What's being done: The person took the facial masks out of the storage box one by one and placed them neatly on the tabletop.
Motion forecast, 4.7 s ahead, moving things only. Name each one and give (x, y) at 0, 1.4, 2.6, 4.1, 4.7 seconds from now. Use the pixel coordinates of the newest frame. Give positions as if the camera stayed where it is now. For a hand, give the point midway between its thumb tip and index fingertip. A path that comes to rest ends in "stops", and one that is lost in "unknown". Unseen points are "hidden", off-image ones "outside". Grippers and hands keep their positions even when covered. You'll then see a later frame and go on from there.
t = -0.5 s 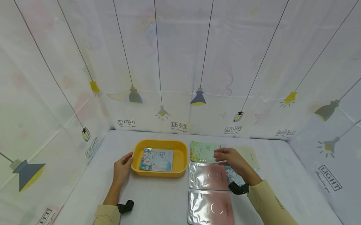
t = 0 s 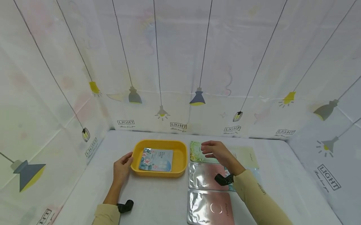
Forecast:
right hand: (206, 146) (176, 148) (172, 155) (170, 153) (171, 152)

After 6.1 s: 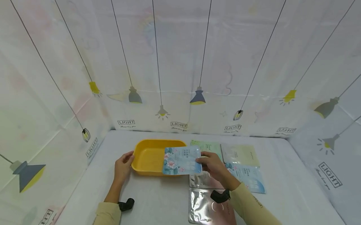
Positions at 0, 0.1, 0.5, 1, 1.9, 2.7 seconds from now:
blue floral facial mask packet: (182, 161) (186, 164) (202, 171) (226, 182) (251, 205) (251, 208)
right hand: (200, 156) (203, 158) (219, 164) (243, 176) (265, 200) (272, 210)

